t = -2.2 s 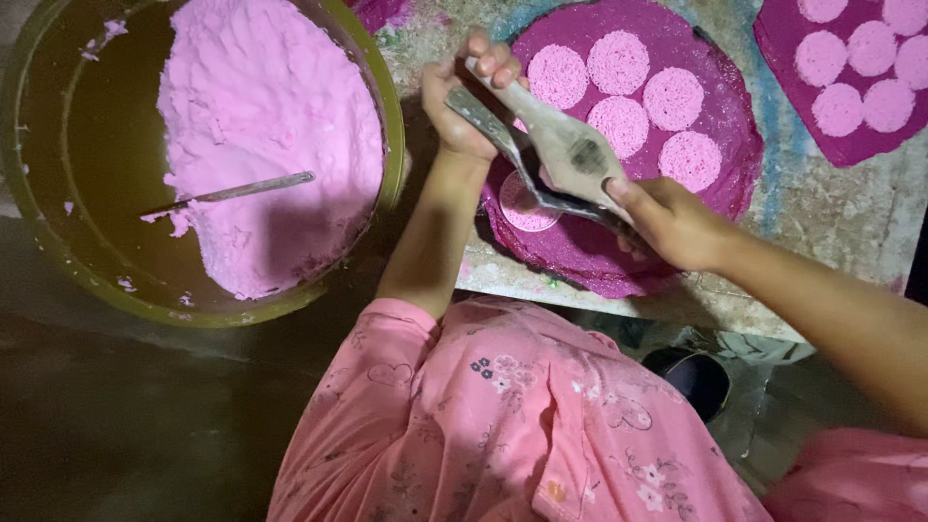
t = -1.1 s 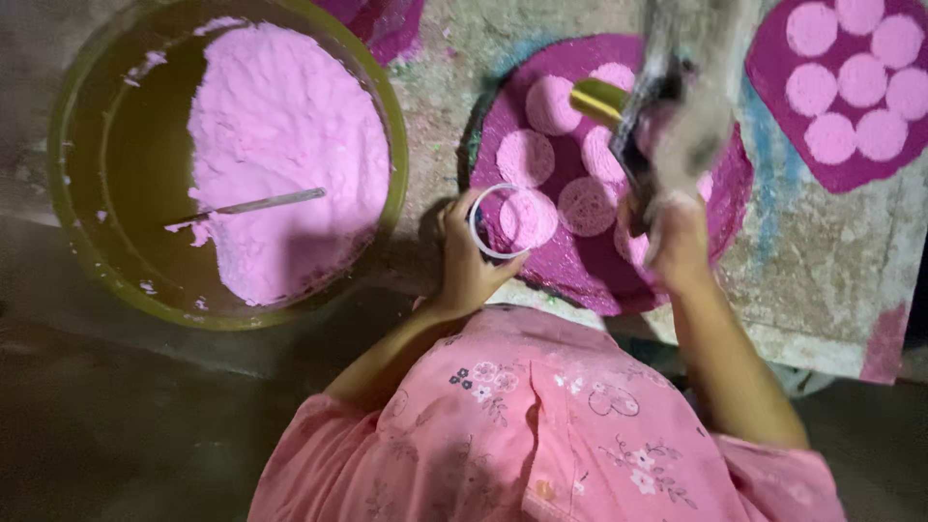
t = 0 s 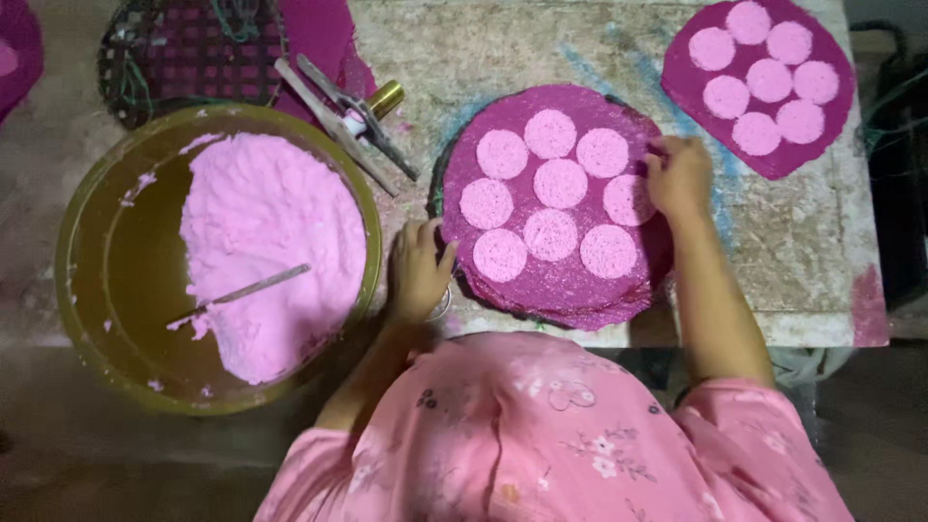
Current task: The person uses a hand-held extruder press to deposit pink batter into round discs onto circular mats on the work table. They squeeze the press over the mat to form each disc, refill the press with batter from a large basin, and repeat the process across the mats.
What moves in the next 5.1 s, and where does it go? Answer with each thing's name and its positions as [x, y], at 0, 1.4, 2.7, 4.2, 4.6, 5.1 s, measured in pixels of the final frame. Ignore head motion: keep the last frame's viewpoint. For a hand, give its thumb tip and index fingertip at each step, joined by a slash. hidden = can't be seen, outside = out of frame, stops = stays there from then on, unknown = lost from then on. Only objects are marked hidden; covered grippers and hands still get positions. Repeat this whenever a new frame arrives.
metal hand extruder press with brass nozzle: [352, 122] [352, 122] [352, 122] [558, 237] [518, 225] [532, 208]
small white ring mold: [436, 299] hidden [454, 289] [499, 261] stops
round magenta mat with pink discs: [557, 200] [669, 189] [761, 195] stops
left hand: [456, 242]/[438, 217] [577, 146]/[572, 143] [445, 282]/[425, 255] [408, 173]/[462, 172] [381, 180]/[415, 193] [400, 163]/[431, 179]
right hand: [639, 151]/[645, 138] [803, 157]/[802, 156] [559, 210]/[549, 200] [607, 249]/[608, 293] [548, 238]/[584, 275] [556, 226]/[577, 228]

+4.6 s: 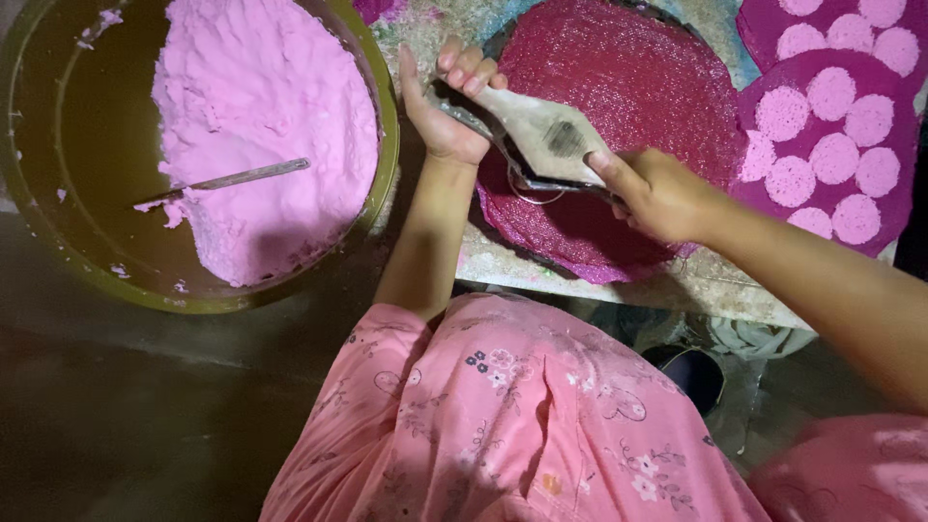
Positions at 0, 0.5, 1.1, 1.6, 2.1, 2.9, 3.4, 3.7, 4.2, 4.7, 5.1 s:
metal hand extruder press with brass nozzle: [545, 145] [564, 128] [561, 122] [550, 122] [717, 132] [505, 313] [275, 270] [162, 208] [43, 175] [26, 187] [35, 167]
small white ring mold: [536, 177] [536, 177] [536, 177] [536, 177] [539, 168] [531, 76] stops
flat metal spatula: [226, 181] [226, 181] [226, 181] [226, 181] [226, 181] [226, 181] [226, 181] hidden hidden hidden [211, 148]
left hand: [399, 41]/[441, 68] [426, 23]/[464, 55] [424, 26]/[463, 52] [413, 27]/[457, 37] [542, 206]/[534, 117] [489, 340]/[531, 291] [195, 295]/[222, 247] [94, 290]/[157, 247] [54, 184]/[22, 173] outside [33, 179]/outside
right hand: [596, 156]/[622, 210] [606, 144]/[622, 155] [605, 134]/[619, 156] [599, 136]/[606, 165] [754, 207]/[692, 201] [586, 320]/[602, 242] [381, 280]/[379, 257] [189, 27]/[112, 20] [145, 138]/[121, 140] [158, 154]/[160, 169] [195, 165]/[195, 164]

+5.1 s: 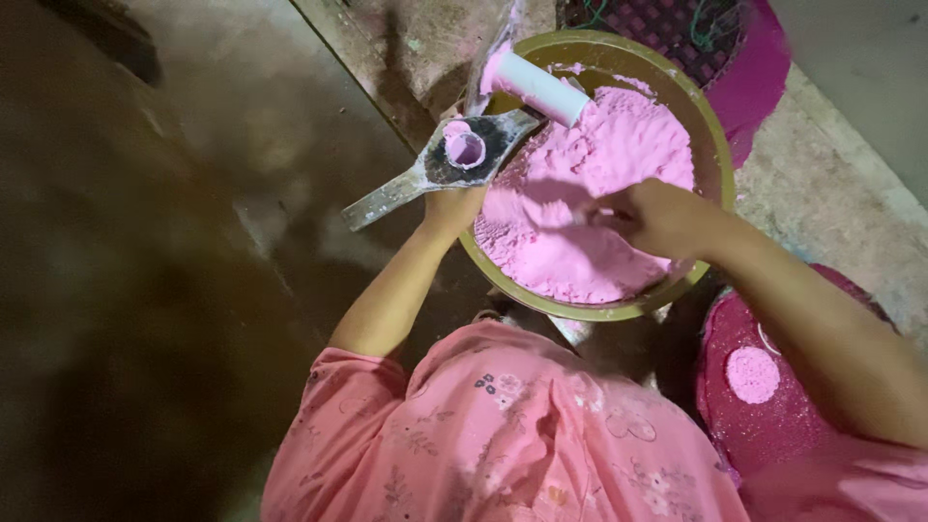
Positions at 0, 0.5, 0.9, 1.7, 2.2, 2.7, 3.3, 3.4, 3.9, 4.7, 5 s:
metal hand extruder press with brass nozzle: [473, 136] [463, 126] [523, 171] [537, 154] [558, 156] [588, 204] [563, 198] [560, 196] [557, 191] [526, 181] [548, 187]
flat metal spatula: [580, 212] [544, 203] [650, 217] [627, 177] [608, 213] [611, 212] [616, 210] [614, 210] [606, 208] [591, 206] [584, 208]
left hand: [498, 156]/[487, 138] [483, 147]/[468, 122] [539, 196]/[527, 149] [554, 185]/[535, 128] [558, 184]/[544, 105] [586, 234]/[593, 161] [572, 232]/[572, 203] [569, 236]/[569, 212] [557, 222]/[557, 176] [532, 209]/[536, 138] [550, 215]/[566, 142]
right hand: [596, 227]/[582, 220] [568, 216]/[560, 208] [683, 227]/[651, 216] [656, 239]/[655, 201] [621, 246]/[625, 210] [638, 246]/[631, 233] [698, 232]/[674, 222] [599, 241]/[619, 215] [601, 237]/[612, 216] [674, 254]/[657, 227] [595, 229]/[594, 211]

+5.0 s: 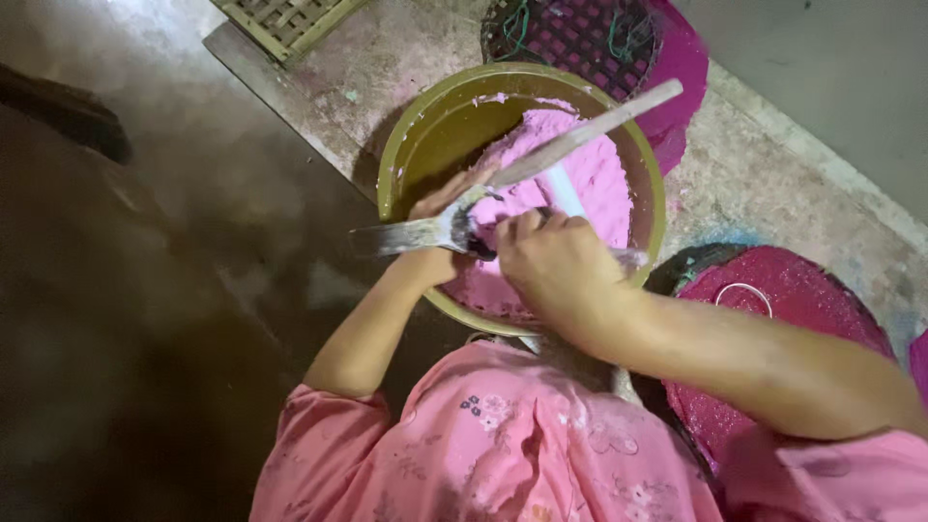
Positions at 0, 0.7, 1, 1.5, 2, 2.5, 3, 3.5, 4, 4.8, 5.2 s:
metal hand extruder press with brass nozzle: [487, 218] [442, 156] [462, 159] [579, 227] [737, 457] [837, 460] outside outside [789, 474] [796, 398] [788, 401]
small white ring mold: [742, 304] [742, 304] [742, 304] [742, 304] [742, 304] [742, 304] [742, 304] [720, 396] [706, 390] stops
flat metal spatula: [525, 231] [519, 235] [511, 213] [480, 231] [451, 249] stops
round dark red mesh mat: [776, 355] [776, 355] [776, 355] [776, 355] [776, 355] [776, 355] [776, 355] [782, 398] [799, 394] stops
left hand: [496, 242]/[494, 176] [466, 172]/[456, 122] [468, 171]/[423, 112] [554, 277]/[576, 256] [711, 456]/[725, 422] [781, 454]/[842, 433] [684, 330]/[685, 303] [687, 415]/[741, 357] [768, 335]/[849, 337] [729, 270]/[752, 277] [736, 281]/[745, 288]
right hand: [531, 252]/[529, 235] [548, 264]/[531, 233] [534, 248]/[520, 209] [726, 185]/[690, 119] outside outside/[796, 483] outside outside/[836, 514] outside/[743, 498] [845, 452]/[780, 480] [830, 448]/[787, 487]

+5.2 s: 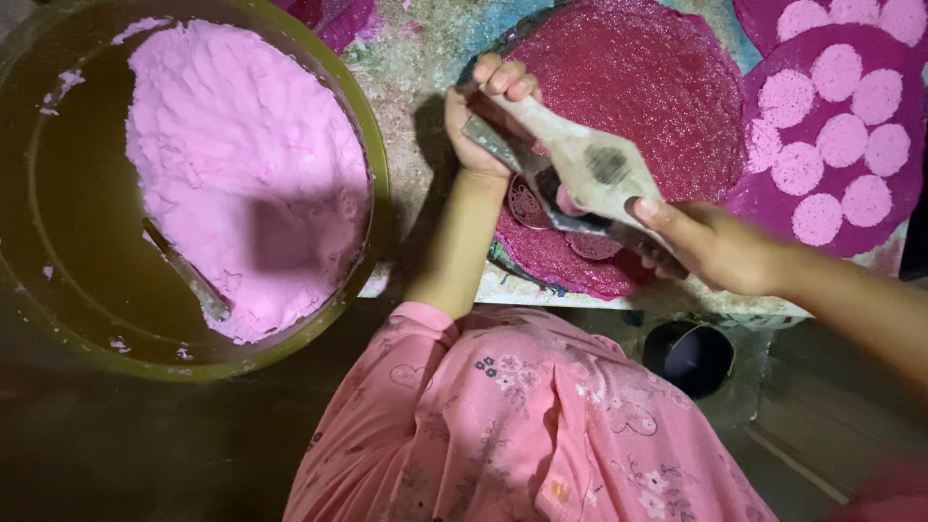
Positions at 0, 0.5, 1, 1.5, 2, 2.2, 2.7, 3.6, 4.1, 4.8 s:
metal hand extruder press with brass nozzle: [589, 180] [559, 171] [577, 164] [590, 178] [772, 208] [779, 219] [769, 201] [545, 173] [557, 158] [540, 153]
small white ring mold: [532, 202] [532, 202] [532, 202] [532, 202] [536, 187] [517, 127] [522, 182] [525, 203] stops
round dark red mesh mat: [616, 139] [616, 139] [616, 139] [616, 139] [616, 139] [616, 139] [613, 163] [597, 148] stops
left hand: [467, 79]/[479, 80] [414, 48]/[451, 62] [458, 44]/[479, 53] [467, 71]/[492, 65] [537, 227]/[531, 131] [507, 131]/[476, 51] [514, 219]/[519, 211] [375, 79]/[423, 102] [410, 57]/[446, 87] [399, 58]/[432, 86]
right hand: [643, 203]/[638, 254] [603, 202]/[610, 236] [627, 194]/[636, 240] [646, 243]/[617, 191] [799, 307]/[734, 236] [800, 315]/[739, 252] [797, 295]/[723, 232] [591, 193]/[616, 225] [593, 182]/[617, 169] [582, 176]/[601, 183]

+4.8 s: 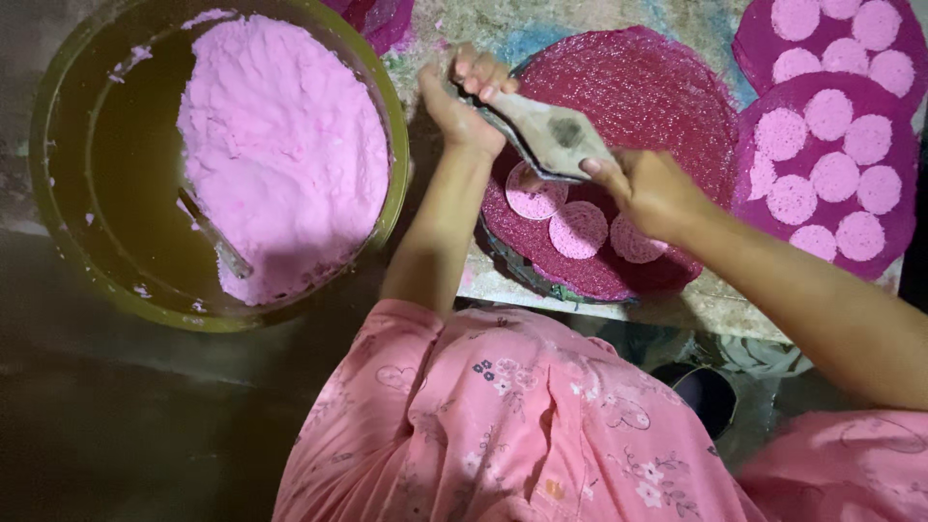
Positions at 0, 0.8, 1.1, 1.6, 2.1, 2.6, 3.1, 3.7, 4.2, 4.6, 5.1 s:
metal hand extruder press with brass nozzle: [554, 141] [698, 151] [732, 192] [528, 356] [359, 361] [204, 206] [69, 192] [76, 204] [59, 211] [103, 205] [213, 205]
small white ring mold: [536, 190] [536, 188] [544, 140] [550, 103] stops
flat metal spatula: [215, 233] [215, 233] [215, 233] [215, 233] [215, 233] [215, 233] hidden hidden hidden [348, 183] hidden
left hand: [437, 49]/[463, 74] [532, 224]/[537, 145] [549, 176]/[545, 79] [536, 354]/[558, 327] [322, 328]/[342, 308] [224, 246]/[245, 225] [121, 204]/[86, 189] [107, 195]/[51, 190] [89, 202]/[23, 195] [133, 200]/[41, 175] [237, 207]/[172, 157]
right hand: [591, 162]/[608, 177] [733, 224]/[675, 210] [760, 251]/[696, 238] [621, 342]/[639, 308] [457, 368]/[472, 341] [201, 112]/[108, 89] [89, 194]/[52, 171] [198, 195]/[209, 179] [246, 250]/[218, 231] [354, 205]/[336, 197] [226, 220]/[202, 202]

